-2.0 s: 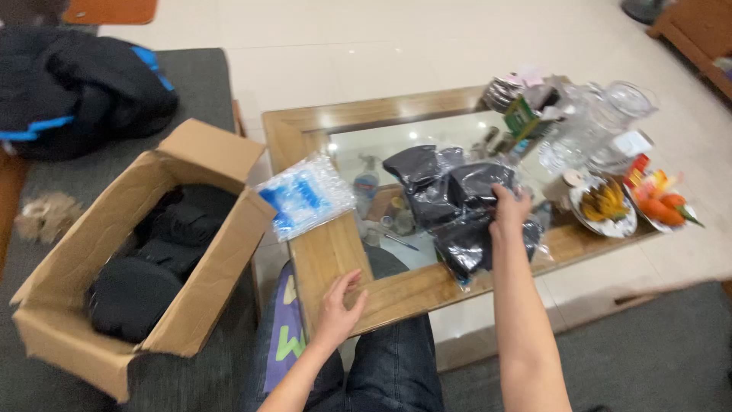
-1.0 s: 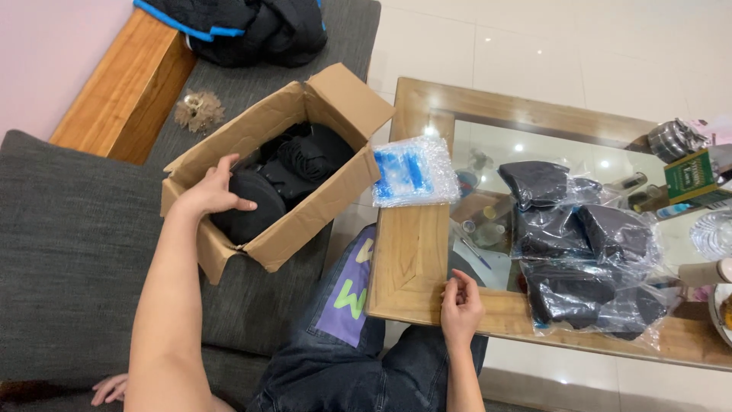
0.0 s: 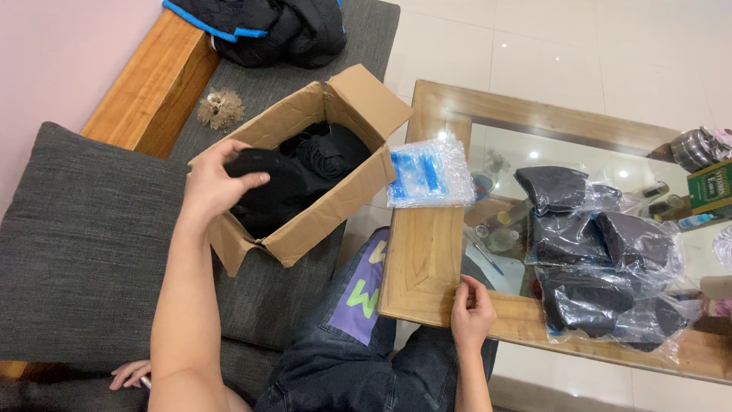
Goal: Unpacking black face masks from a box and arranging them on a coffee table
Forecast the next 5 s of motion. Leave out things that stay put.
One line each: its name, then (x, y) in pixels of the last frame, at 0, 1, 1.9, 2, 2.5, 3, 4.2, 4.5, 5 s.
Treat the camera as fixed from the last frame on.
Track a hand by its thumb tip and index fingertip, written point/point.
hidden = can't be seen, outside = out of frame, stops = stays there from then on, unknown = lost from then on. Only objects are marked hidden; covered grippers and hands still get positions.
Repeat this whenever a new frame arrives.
stack of black face masks: (265, 179) (465, 291) (480, 273) (463, 267) (439, 269) (421, 268) (424, 272) (419, 262) (431, 267)
black face mask: hidden hidden hidden hidden hidden (472, 268) (467, 269) (486, 273) (499, 277)
left hand: (266, 177)/(253, 155) (445, 296)/(468, 272) (443, 317)/(440, 298) (445, 311)/(452, 293) (439, 284)/(434, 270) (433, 286)/(428, 276) (439, 292)/(436, 276) (425, 276)/(416, 259) (436, 283)/(427, 263)
right hand: (466, 286)/(462, 279) (459, 307)/(472, 279) (475, 284)/(492, 276) (469, 284)/(490, 273) (458, 292)/(488, 276) (463, 293)/(463, 295) (470, 294)/(471, 289) (501, 291)/(500, 295) (511, 294)/(527, 292)

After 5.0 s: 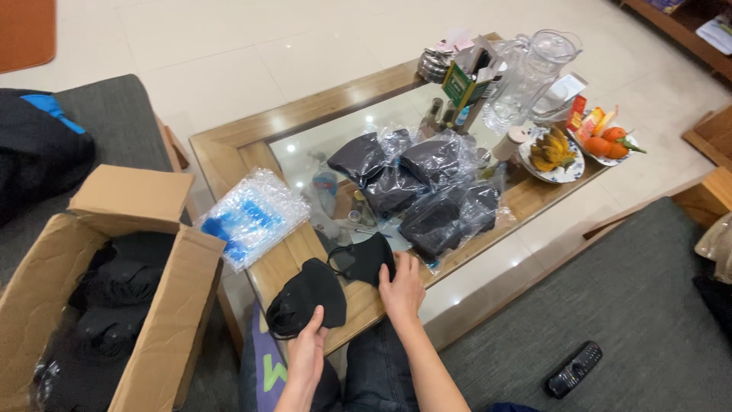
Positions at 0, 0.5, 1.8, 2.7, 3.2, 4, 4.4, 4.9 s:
black face mask: hidden hidden (323, 282) (366, 263) stops
right hand: (384, 266)/(395, 254) (376, 268)/(382, 254) (340, 296)/(341, 292) (380, 274)/(387, 270) (379, 271)/(388, 258) (331, 306)/(342, 272) (335, 306)/(340, 284) (339, 305)/(337, 297)

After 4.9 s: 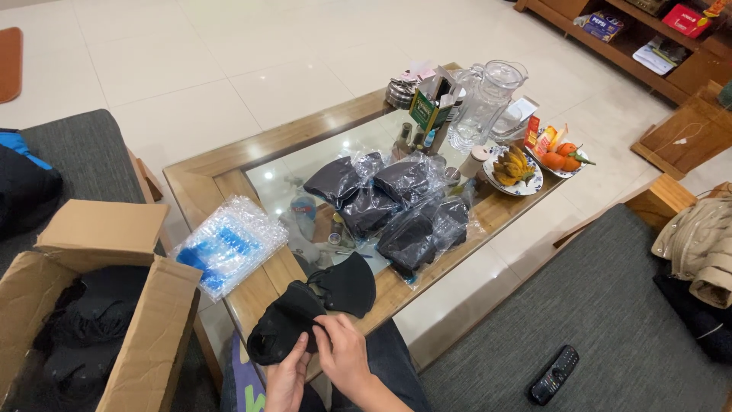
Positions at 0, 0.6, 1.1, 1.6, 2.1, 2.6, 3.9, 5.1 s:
black face mask: (300, 309) (336, 288) (343, 286) (344, 285) (346, 280) (346, 280) (346, 280) hidden
black face mask: hidden hidden hidden hidden hidden hidden (301, 308) (344, 285)
left hand: (305, 337)/(293, 320) (294, 337)/(278, 321) (297, 337)/(286, 323) (297, 339)/(283, 321) (302, 339)/(285, 322) (301, 338)/(291, 322) (297, 338)/(286, 325) (294, 339)/(272, 319)
right hand: (317, 327)/(315, 320) (352, 298)/(355, 297) (363, 292)/(369, 280) (362, 292)/(369, 276) (326, 315)/(330, 297) (309, 334)/(316, 298) (335, 311)/(332, 309) (358, 295)/(361, 280)

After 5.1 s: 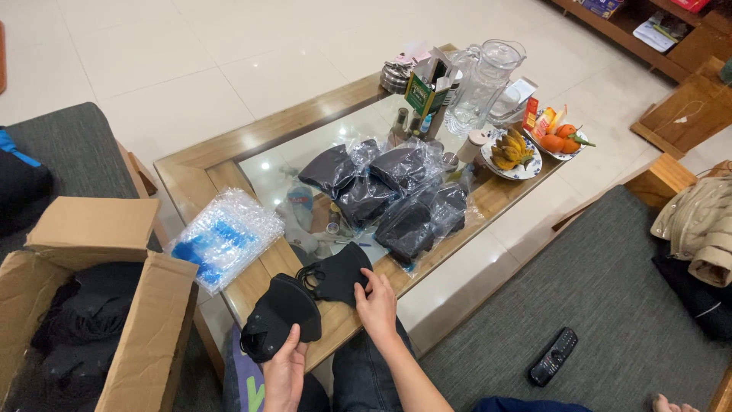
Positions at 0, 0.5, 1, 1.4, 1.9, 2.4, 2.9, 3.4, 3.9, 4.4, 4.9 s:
black face mask: hidden hidden hidden hidden hidden hidden hidden (298, 301) (306, 301) (342, 274) (345, 274)
left hand: (296, 329)/(273, 311) (297, 328)/(282, 311) (302, 330)/(285, 314) (302, 329)/(287, 315) (305, 328)/(295, 322) (304, 330)/(294, 316) (305, 330)/(292, 314) (304, 329)/(290, 317) (298, 329)/(285, 313) (296, 329)/(275, 309) (299, 330)/(276, 309)
right hand: (358, 284)/(361, 269) (315, 316)/(322, 287) (309, 328)/(316, 290) (314, 323)/(315, 301) (316, 320)/(316, 297) (315, 320)/(316, 295) (315, 320)/(316, 305) (315, 321)/(316, 309) (336, 300)/(338, 295) (358, 284)/(362, 280) (357, 284)/(358, 276)

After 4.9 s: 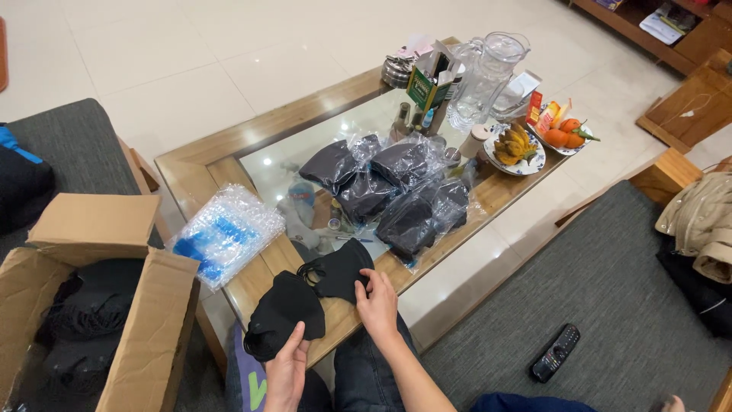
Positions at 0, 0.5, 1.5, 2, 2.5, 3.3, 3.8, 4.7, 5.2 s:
black face mask: hidden hidden (297, 301) (300, 308) (343, 273) (345, 273) (345, 273) (345, 273) hidden
black face mask: hidden hidden hidden hidden hidden hidden hidden (295, 304) (331, 276)
left hand: (300, 327)/(277, 306) (304, 328)/(289, 309) (305, 328)/(291, 313) (301, 325)/(285, 307) (296, 327)/(280, 313) (301, 329)/(287, 311) (300, 326)/(290, 311) (305, 328)/(294, 312) (294, 329)/(274, 310)
right hand: (358, 281)/(360, 273) (309, 322)/(316, 288) (314, 321)/(312, 320) (332, 306)/(328, 303) (355, 282)/(359, 280) (357, 283)/(360, 270) (304, 327)/(312, 290) (313, 322)/(310, 320) (347, 288)/(351, 293)

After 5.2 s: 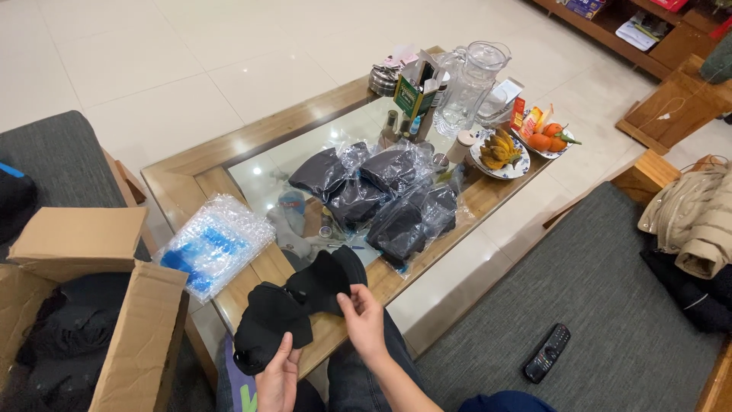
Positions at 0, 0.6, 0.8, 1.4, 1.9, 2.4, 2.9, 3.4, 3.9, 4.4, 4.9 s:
black face mask: (324, 283) (335, 279) (334, 278) (338, 276) (338, 276) (338, 276) (338, 276) (338, 276) (338, 276) hidden hidden
black face mask: hidden hidden hidden hidden hidden hidden hidden (289, 309) (307, 299) (334, 279) (336, 279)
left hand: (288, 338)/(267, 319) (289, 339)/(266, 319) (290, 338)/(267, 317) (297, 335)/(284, 317) (298, 336)/(285, 320) (298, 334)/(283, 317) (298, 338)/(281, 318) (297, 336)/(285, 321) (290, 337)/(273, 316) (290, 338)/(270, 319) (291, 339)/(269, 320)
right hand: (340, 295)/(344, 299) (348, 293)/(355, 277) (347, 291)/(358, 270) (305, 327)/(307, 296) (306, 326)/(306, 323) (309, 323)/(305, 305) (306, 327)/(307, 301) (304, 327)/(304, 324) (328, 306)/(329, 301) (347, 290)/(353, 280) (347, 291)/(351, 275)

